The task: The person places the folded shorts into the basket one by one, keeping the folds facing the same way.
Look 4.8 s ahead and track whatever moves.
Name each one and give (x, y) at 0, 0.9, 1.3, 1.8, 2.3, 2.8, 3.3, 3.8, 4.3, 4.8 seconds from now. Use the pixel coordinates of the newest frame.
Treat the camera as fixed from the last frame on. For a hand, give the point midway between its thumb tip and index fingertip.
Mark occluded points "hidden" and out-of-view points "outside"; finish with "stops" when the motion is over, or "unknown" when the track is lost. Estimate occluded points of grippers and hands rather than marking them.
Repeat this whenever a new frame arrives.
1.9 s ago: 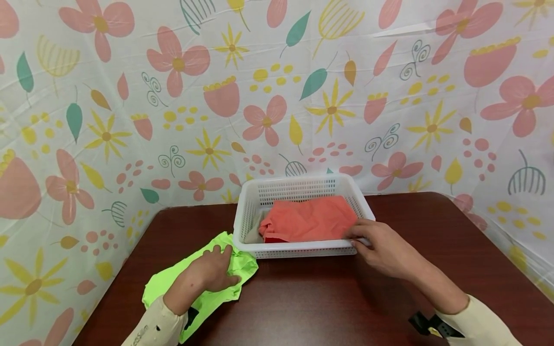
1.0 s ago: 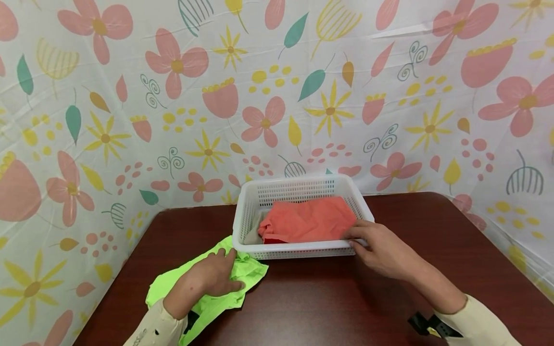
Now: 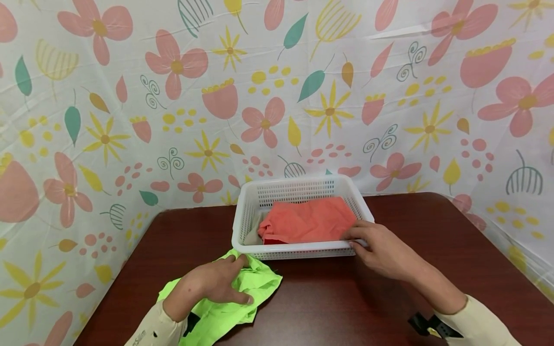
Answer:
neon green folded shorts: (218, 299) (220, 301) (221, 302) (224, 304) (227, 304) (231, 306) (233, 307) (238, 307) (244, 308) (248, 308)
left hand: (258, 283) (260, 286) (260, 289) (261, 292) (263, 294) (266, 296) (269, 300) (275, 305) (281, 307) (284, 310)

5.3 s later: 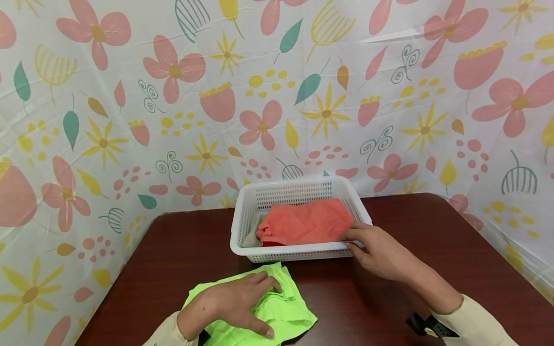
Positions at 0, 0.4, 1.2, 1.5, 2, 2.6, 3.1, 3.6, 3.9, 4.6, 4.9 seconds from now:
left hand: (286, 313) (288, 314) (295, 318) (296, 317) (295, 317) (295, 315) (295, 306) (291, 307) (289, 306) (287, 304) (284, 300)
right hand: (351, 244) (351, 244) (351, 244) (351, 244) (350, 250) (352, 253) (345, 267) (340, 278) (338, 281) stops

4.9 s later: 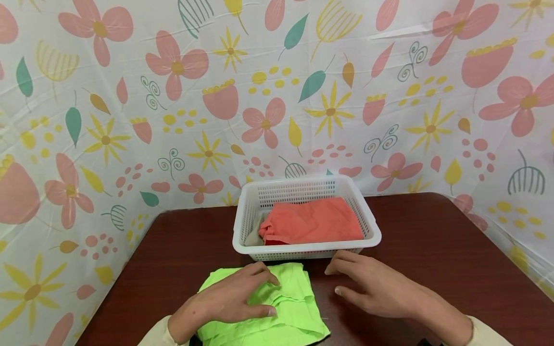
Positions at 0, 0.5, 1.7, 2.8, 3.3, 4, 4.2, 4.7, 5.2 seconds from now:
neon green folded shorts: (262, 307) (263, 307) (272, 311) (273, 312) (273, 312) (273, 312) (275, 313) (277, 314) (280, 314)
left hand: (286, 300) (283, 304) (294, 317) (283, 288) (258, 279) (252, 293) (252, 298) (259, 301) (264, 298)
right hand: (339, 283) (338, 285) (323, 281) (313, 291) (314, 291) (316, 293) (316, 293) (320, 303) (323, 306)

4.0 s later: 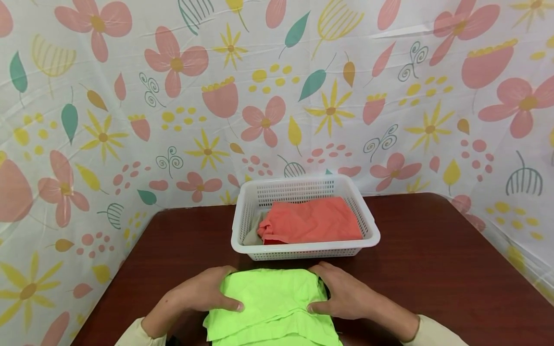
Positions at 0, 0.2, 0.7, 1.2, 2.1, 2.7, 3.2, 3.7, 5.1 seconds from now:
neon green folded shorts: (272, 311) (274, 312) (276, 314) (279, 314) (284, 313) (288, 308) (292, 300) (295, 287) (293, 235)
left hand: (250, 293) (251, 298) (258, 301) (263, 298) (267, 300) (269, 295) (274, 283) (274, 269) (270, 222)
right hand: (314, 292) (314, 293) (318, 303) (322, 306) (324, 304) (327, 295) (327, 276) (331, 265) (329, 213)

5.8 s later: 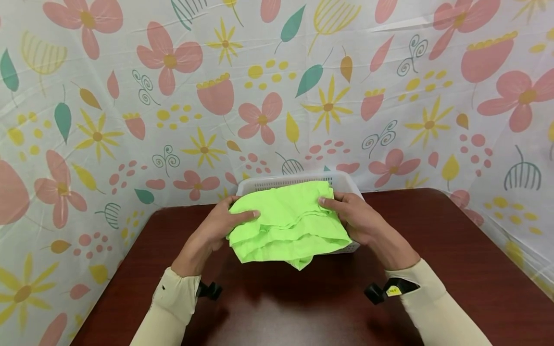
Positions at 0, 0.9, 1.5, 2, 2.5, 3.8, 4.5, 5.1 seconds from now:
left hand: (264, 208) (257, 201) (258, 199) (258, 199) (264, 203) (269, 209) (266, 209) (264, 210)

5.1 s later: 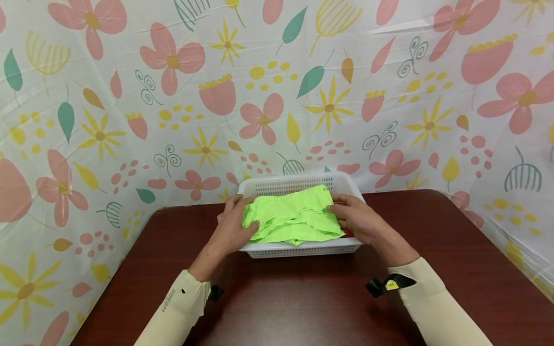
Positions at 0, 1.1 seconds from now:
left hand: (265, 210) (255, 220)
right hand: (334, 201) (352, 210)

